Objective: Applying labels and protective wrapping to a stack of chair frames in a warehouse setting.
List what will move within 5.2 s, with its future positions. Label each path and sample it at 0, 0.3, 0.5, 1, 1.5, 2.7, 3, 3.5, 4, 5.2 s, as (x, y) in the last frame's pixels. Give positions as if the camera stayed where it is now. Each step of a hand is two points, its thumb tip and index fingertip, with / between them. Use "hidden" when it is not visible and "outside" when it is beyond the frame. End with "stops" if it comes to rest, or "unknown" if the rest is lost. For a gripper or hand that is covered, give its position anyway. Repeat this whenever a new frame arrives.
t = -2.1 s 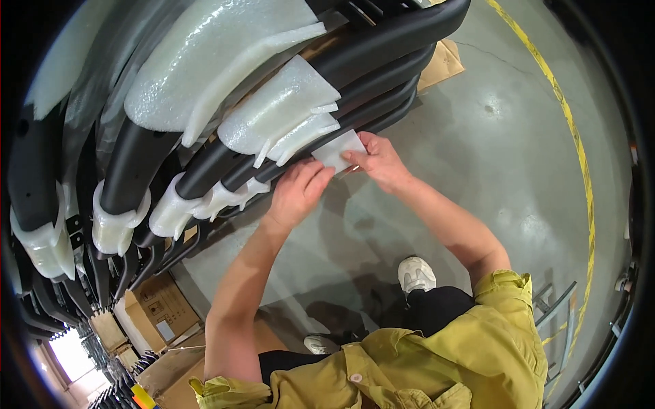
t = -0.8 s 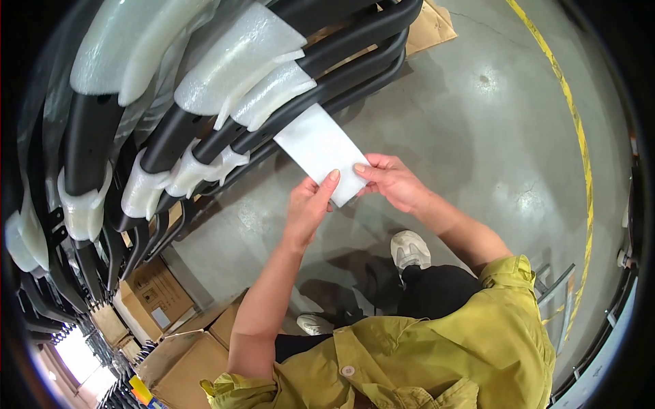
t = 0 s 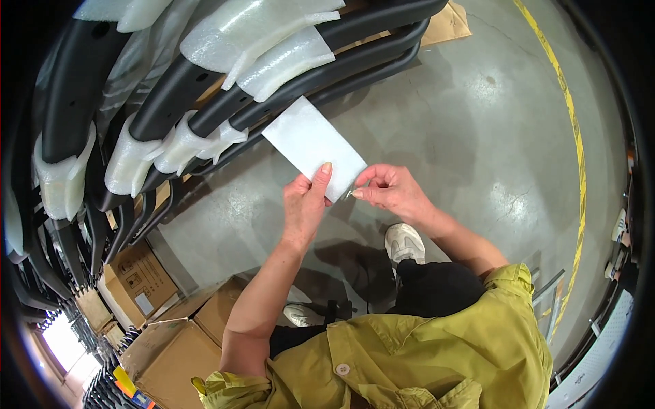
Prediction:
white foam sheet: (313, 148) (325, 162) (316, 165) (352, 151) (331, 104) (329, 81) (333, 80) (334, 76) (321, 77) hidden
left hand: (326, 163)/(335, 170) (320, 166)/(329, 171) (308, 171)/(319, 176) (336, 183)/(335, 178) (300, 95)/(291, 77) (310, 103)/(309, 92) (312, 101)/(315, 93) (324, 85)/(315, 69) (313, 95)/(311, 76) outside
right hand: (358, 193)/(360, 186) (366, 220)/(360, 213) (383, 224)/(362, 223) (371, 174)/(358, 166) (348, 96)/(341, 93) (325, 98)/(324, 107) (329, 101)/(327, 109) (326, 108)/(330, 127) (326, 78)/(326, 104) (254, 211)/(218, 206)

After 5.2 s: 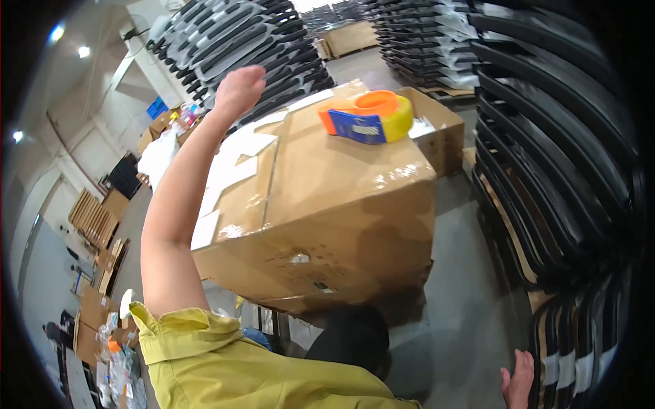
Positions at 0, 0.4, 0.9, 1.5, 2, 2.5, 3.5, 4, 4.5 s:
white foam sheet: (310, 99) (319, 99) (317, 78) (584, 127) (495, 384) (484, 387) (517, 360) (522, 365) (526, 366)
left hand: (262, 83)/(262, 74) (300, 110)/(304, 105) (298, 88)/(298, 88) (582, 136)/(579, 135) (512, 396)/(505, 401) (529, 346)/(535, 346) (528, 349)/(533, 347) (523, 359)/(528, 358) (523, 361)/(531, 357)
right hand: (504, 374)/(520, 352) (492, 349)/(499, 338) (475, 356)/(480, 349) (543, 357)/(538, 353) (513, 393)/(518, 373) (493, 389)/(495, 385) (513, 361)/(513, 358) (512, 364)/(517, 362) (512, 369)/(506, 371)

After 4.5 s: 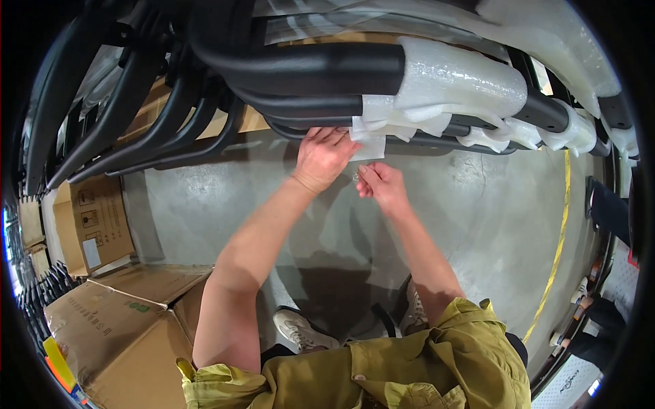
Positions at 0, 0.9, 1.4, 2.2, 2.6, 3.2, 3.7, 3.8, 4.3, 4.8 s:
white foam sheet: (366, 144) (388, 141) (361, 142) stops
left hand: (354, 149)/(354, 136) (372, 137)/(370, 132) (351, 192)/(351, 174) (406, 280)/(406, 268) (407, 293)/(408, 285) (405, 295)/(401, 291) (409, 277)/(407, 260) (407, 274)/(406, 259) (398, 264)/(399, 257) (403, 266)/(402, 254)
right hand: (361, 166)/(359, 176) (399, 158)/(392, 175) (437, 255)/(408, 229) (426, 314)/(409, 272) (425, 318)/(417, 287) (423, 321)/(415, 291) (420, 312)/(421, 260) (420, 315)/(422, 263) (449, 311)/(416, 256) (444, 257)/(435, 260)

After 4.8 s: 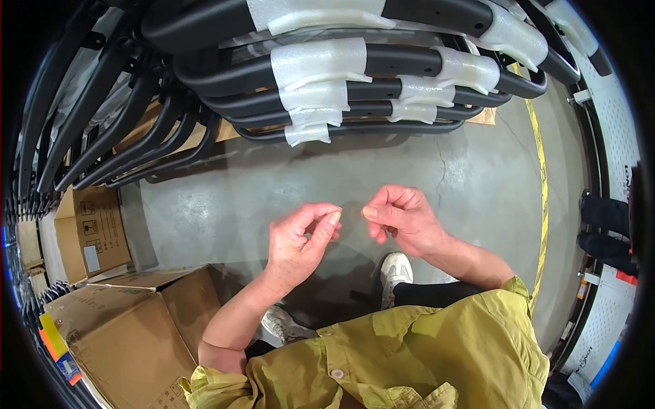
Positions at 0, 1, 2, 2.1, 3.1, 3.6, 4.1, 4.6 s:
left hand: (336, 219)/(337, 211) (342, 228)/(342, 219) (337, 229)/(339, 223) (336, 229)/(338, 224) (335, 222)/(337, 212) (336, 213)/(338, 208) (311, 186)/(315, 191) (250, 127)/(256, 127)
right hand: (372, 207)/(366, 212) (370, 222)/(349, 223) (368, 223)/(344, 210) (368, 223)/(344, 211) (365, 225)/(341, 214) (365, 226)/(342, 215) (366, 228)/(342, 213) (369, 225)/(349, 214)

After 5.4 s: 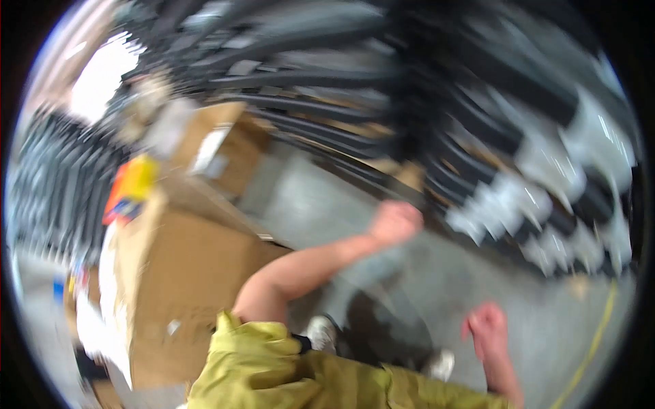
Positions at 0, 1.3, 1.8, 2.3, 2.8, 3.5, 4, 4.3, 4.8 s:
white foam sheet: hidden (109, 234) (113, 232) (200, 278) (491, 322) (503, 267) (508, 269) (518, 268) (517, 269)
left hand: (409, 220)/(407, 220) (106, 247)/(105, 245) (106, 243)/(107, 244) unknown
right hand: (471, 314)/(476, 322) (355, 273)/(370, 282) (323, 280)/(333, 283) (388, 267)/(400, 277) (495, 326)/(489, 316) (509, 265)/(508, 262) (500, 277)/(499, 269) (506, 272)/(505, 264) (498, 275)/(494, 275)

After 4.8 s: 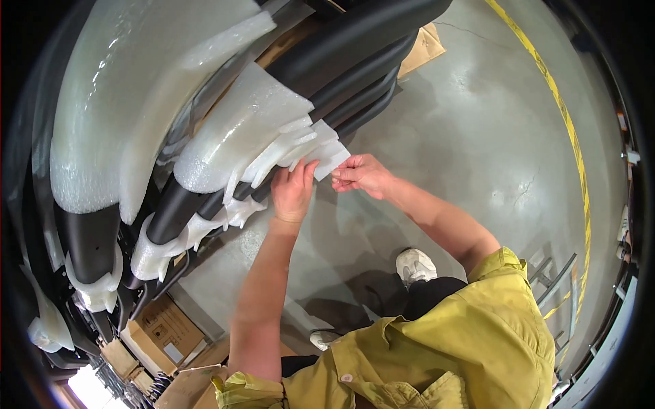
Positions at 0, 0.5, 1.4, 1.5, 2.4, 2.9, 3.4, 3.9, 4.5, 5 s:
white foam sheet: (330, 158) (323, 148) (326, 147) (326, 147) (301, 157) (301, 157) (301, 157) hidden hidden hidden
left hand: (317, 166)/(309, 155) (312, 164)/(309, 147) (310, 152)/(306, 146) (309, 155)/(307, 149) (259, 361)/(259, 347) outside outside unknown
right hand: (335, 171)/(335, 173) (322, 158)/(326, 169) (342, 158)/(348, 152) (323, 157)/(330, 153) (414, 369)/(403, 357) (451, 375)/(475, 346) unknown

